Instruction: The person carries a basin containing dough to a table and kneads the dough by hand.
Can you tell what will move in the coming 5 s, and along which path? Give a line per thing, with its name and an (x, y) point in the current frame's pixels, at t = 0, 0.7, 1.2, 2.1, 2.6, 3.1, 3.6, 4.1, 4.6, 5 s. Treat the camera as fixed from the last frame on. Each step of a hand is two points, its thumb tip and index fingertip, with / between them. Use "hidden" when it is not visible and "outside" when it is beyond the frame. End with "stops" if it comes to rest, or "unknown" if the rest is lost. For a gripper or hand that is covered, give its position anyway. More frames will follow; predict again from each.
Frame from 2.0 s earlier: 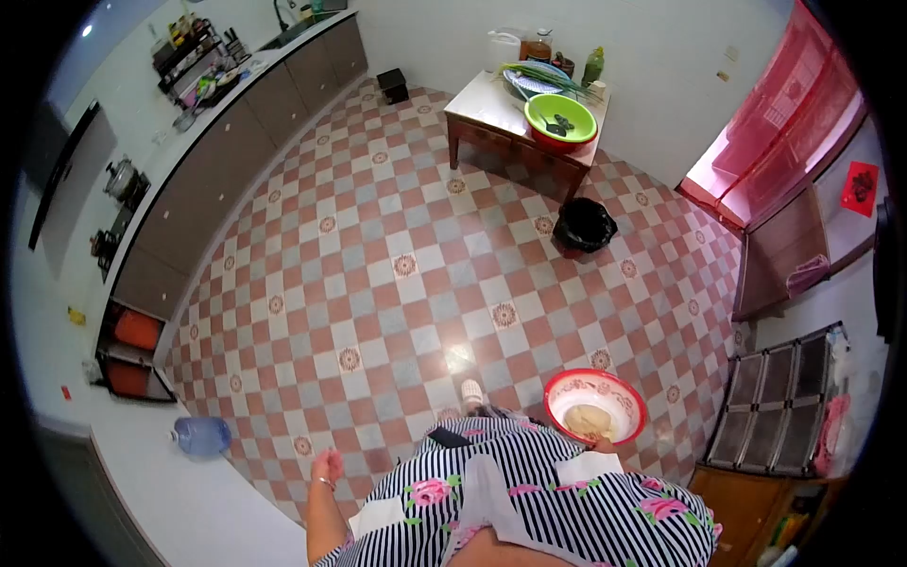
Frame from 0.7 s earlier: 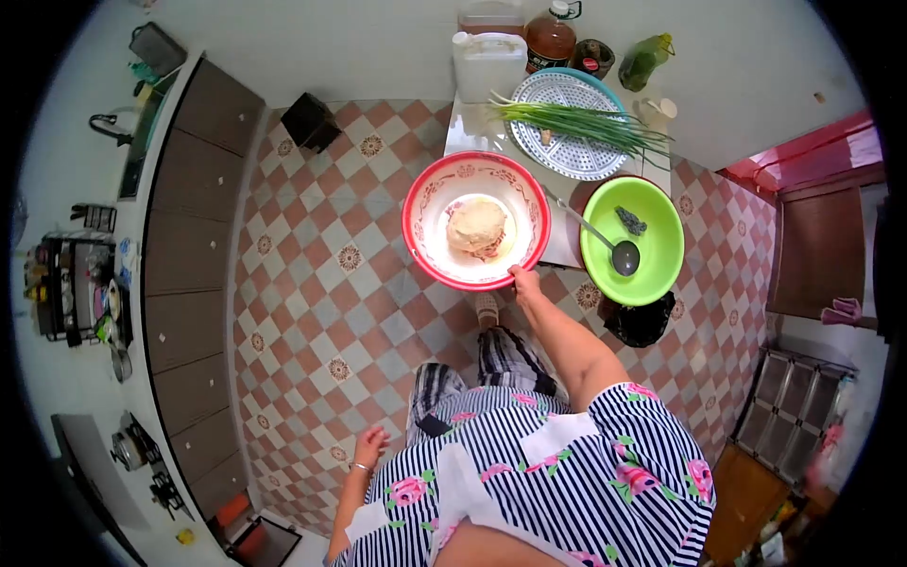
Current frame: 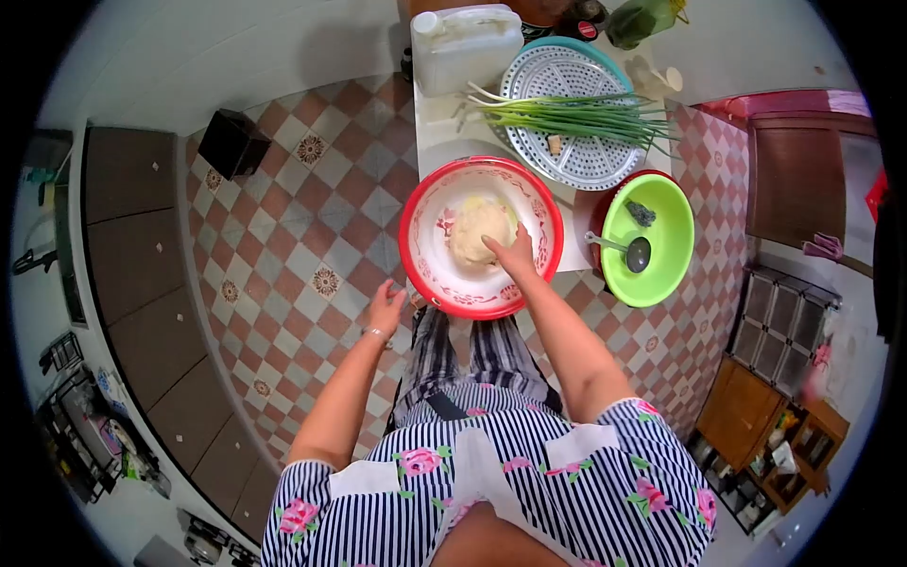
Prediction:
red-rimmed white enamel basin: (480, 237) (482, 213) stops
lump of pale dough: (479, 231) (472, 220) (474, 232) (474, 210) (473, 203) (482, 236) (471, 201) (473, 204) (473, 226) (475, 205)
left hand: (401, 289)/(393, 279) (400, 211)/(387, 207) (469, 221)/(442, 209) (469, 231)/(468, 195) (468, 210)/(454, 182) (481, 254)/(481, 218) (465, 204)/(460, 180) (476, 212)/(460, 185) (467, 244)/(469, 214) (462, 206)/(458, 179)
right hand: (486, 243)/(520, 225) (473, 240)/(483, 212) (501, 204)/(501, 205) (483, 192)/(481, 191) (470, 166)/(473, 172) (490, 216)/(488, 219) (474, 179)/(473, 180) (482, 167)/(480, 185) (485, 214)/(484, 214) (472, 171)/(476, 179)

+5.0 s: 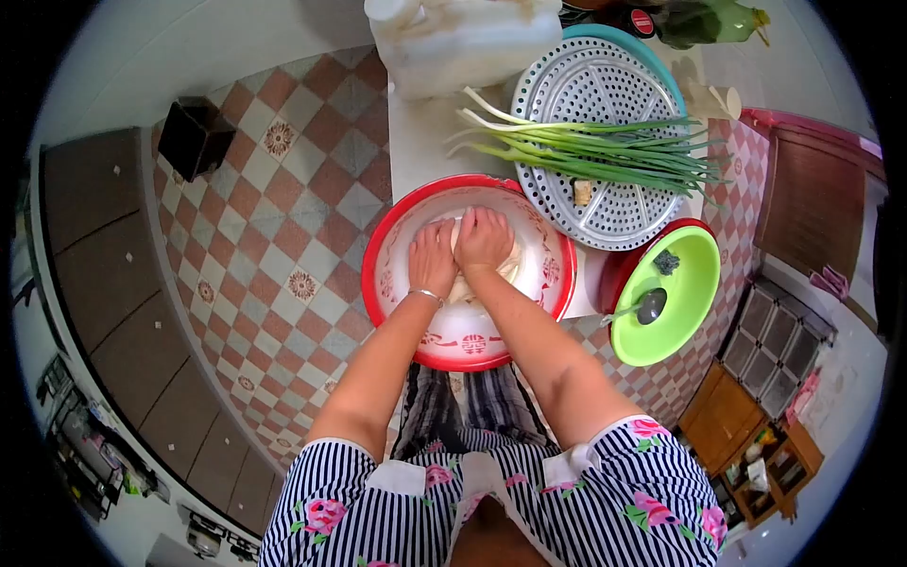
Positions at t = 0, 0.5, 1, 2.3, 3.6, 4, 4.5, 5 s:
lump of pale dough: (466, 258) (468, 278) (465, 275) (476, 299) (468, 298) (466, 258) (467, 267) (463, 278)
left hand: (451, 255)/(448, 220) (466, 294)/(456, 255) (450, 290)/(456, 255) (485, 321)/(472, 275) (464, 302)/(465, 278) (454, 244)/(452, 219) (473, 271)/(457, 238) (454, 283)/(458, 258)
right hand: (467, 213)/(471, 220) (482, 223)/(474, 235) (475, 261)/(473, 254) (483, 267)/(479, 267) (472, 289)/(474, 280) (459, 221)/(462, 219) (463, 220)/(466, 231) (471, 266)/(467, 262)

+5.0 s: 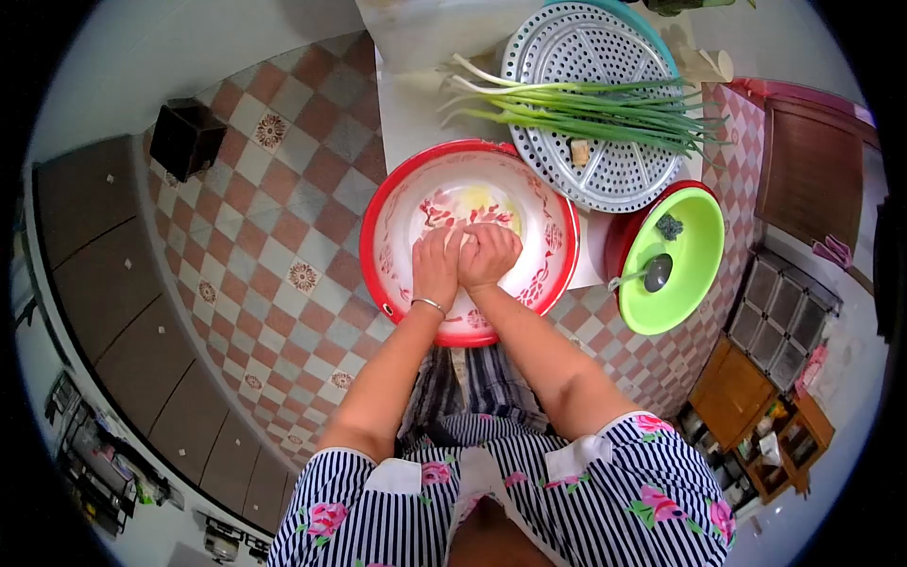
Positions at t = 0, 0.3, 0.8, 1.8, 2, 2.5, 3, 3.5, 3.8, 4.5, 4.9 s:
lump of pale dough: (465, 249) (466, 227) (470, 232) (470, 221) (472, 223) (471, 257) (479, 223) (482, 229) (475, 244) (464, 226) (473, 229)
left hand: (456, 256)/(458, 229) (454, 219)/(449, 190) (467, 250)/(458, 212) (460, 208)/(452, 180) (464, 216)/(458, 187) (460, 272)/(464, 237) (461, 223)/(451, 192) (477, 240)/(444, 214) (477, 224)/(463, 204) (462, 231)/(463, 201) (462, 208)/(454, 175)
right hand: (472, 235)/(468, 232) (456, 186)/(461, 187) (473, 176)/(472, 194) (462, 159)/(471, 174) (465, 167)/(470, 184) (484, 249)/(485, 235) (467, 179)/(476, 180) (490, 215)/(517, 206) (480, 244)/(492, 200) (466, 209)/(462, 203) (463, 169)/(466, 179)

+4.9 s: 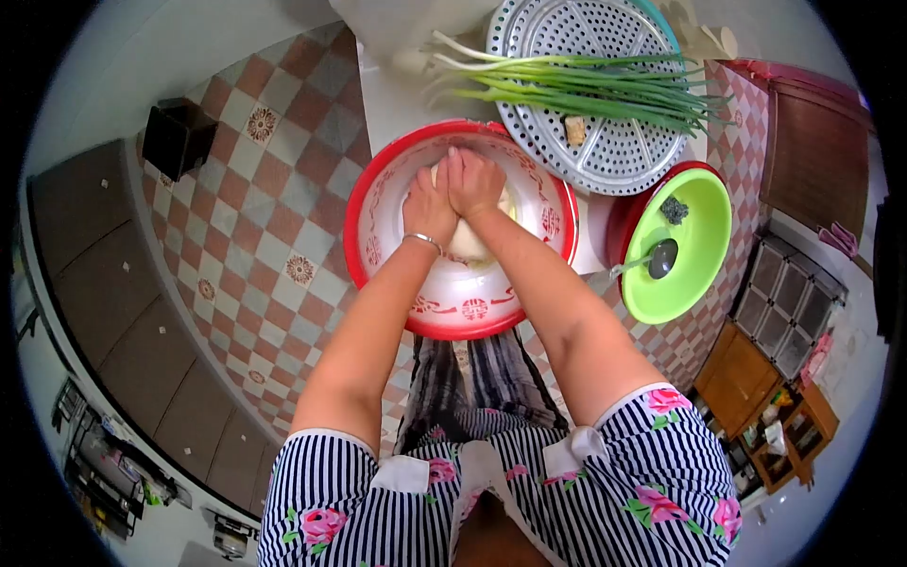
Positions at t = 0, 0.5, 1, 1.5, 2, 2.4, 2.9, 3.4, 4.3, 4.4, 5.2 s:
lump of pale dough: (463, 215) (473, 269) (467, 219) (471, 225) (460, 229) (465, 213) (465, 249) (456, 217) (460, 266) (458, 257) (458, 220)
left hand: (452, 194)/(442, 159) (470, 286)/(472, 253) (452, 205)/(446, 170) (475, 224)/(456, 183) (453, 240)/(455, 210) (451, 191)/(447, 177) (465, 273)/(456, 231) (448, 229)/(443, 195) (451, 280)/(447, 246) (443, 270)/(442, 235) (453, 220)/(416, 198)
right hand: (451, 153)/(454, 164) (482, 255)/(481, 250) (462, 172)/(464, 171) (471, 154)/(461, 172) (468, 214)/(467, 208) (452, 156)/(459, 158) (466, 209)/(472, 213) (464, 198)/(465, 188) (469, 243)/(472, 237) (464, 245)/(468, 230) (452, 167)/(462, 161)

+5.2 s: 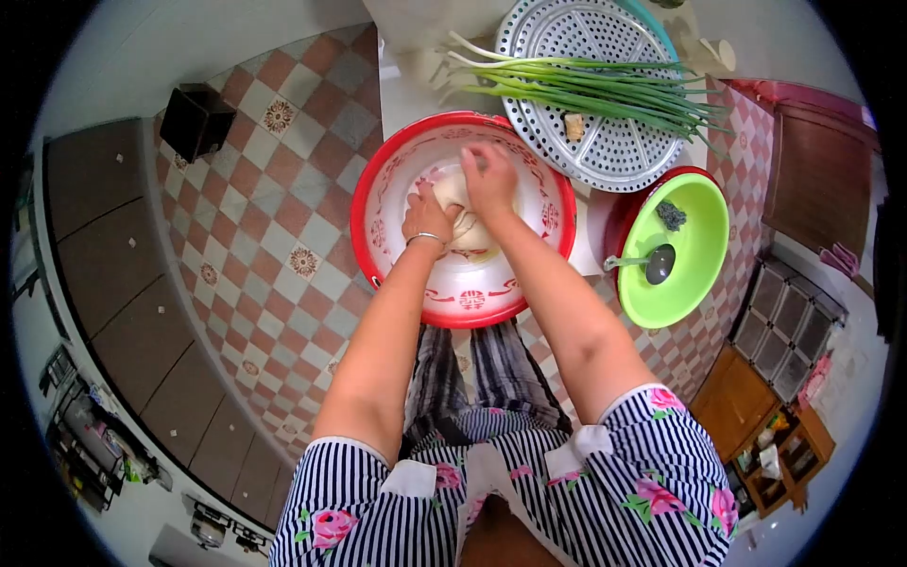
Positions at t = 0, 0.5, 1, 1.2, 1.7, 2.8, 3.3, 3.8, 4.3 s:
lump of pale dough: (461, 210) (457, 213) (469, 255) (464, 216) (468, 201) (468, 201) (465, 256) (467, 211) (472, 205)
left hand: (456, 211)/(422, 188) (431, 170)/(434, 174) (470, 261)/(462, 235) (459, 227)/(454, 201) (455, 186)/(448, 158) (451, 176)/(448, 165) (465, 270)/(458, 233) (455, 206)/(453, 181) (459, 194)/(449, 172)
right hand: (458, 157)/(468, 153) (471, 206)/(473, 182) (469, 247)/(474, 237) (463, 206)/(468, 196) (468, 149)/(471, 157) (459, 144)/(465, 149) (471, 229)/(475, 231) (458, 181)/(462, 177) (450, 150)/(457, 158)

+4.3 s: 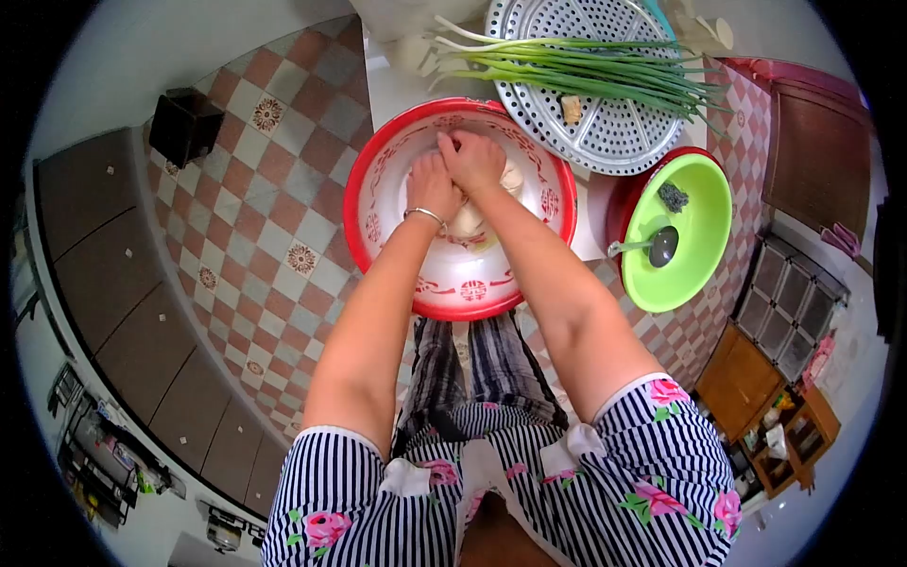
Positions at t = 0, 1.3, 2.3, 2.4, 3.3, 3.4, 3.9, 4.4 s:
lump of pale dough: (468, 194) (457, 203) (456, 237) (456, 217) (461, 238) (456, 252) (459, 191) (462, 206)
left hand: (454, 183)/(442, 161) (439, 190)/(429, 164) (456, 244)/(456, 221) (458, 226)/(460, 203) (464, 257)/(451, 212) (457, 260)/(453, 224) (443, 176)/(441, 154) (463, 217)/(450, 181)
right hand: (442, 138)/(450, 146) (448, 150)/(457, 139) (465, 222)/(462, 218) (470, 206)/(466, 198) (471, 206)/(470, 211) (464, 230)/(462, 229) (460, 148)/(458, 150) (462, 157)/(461, 172)

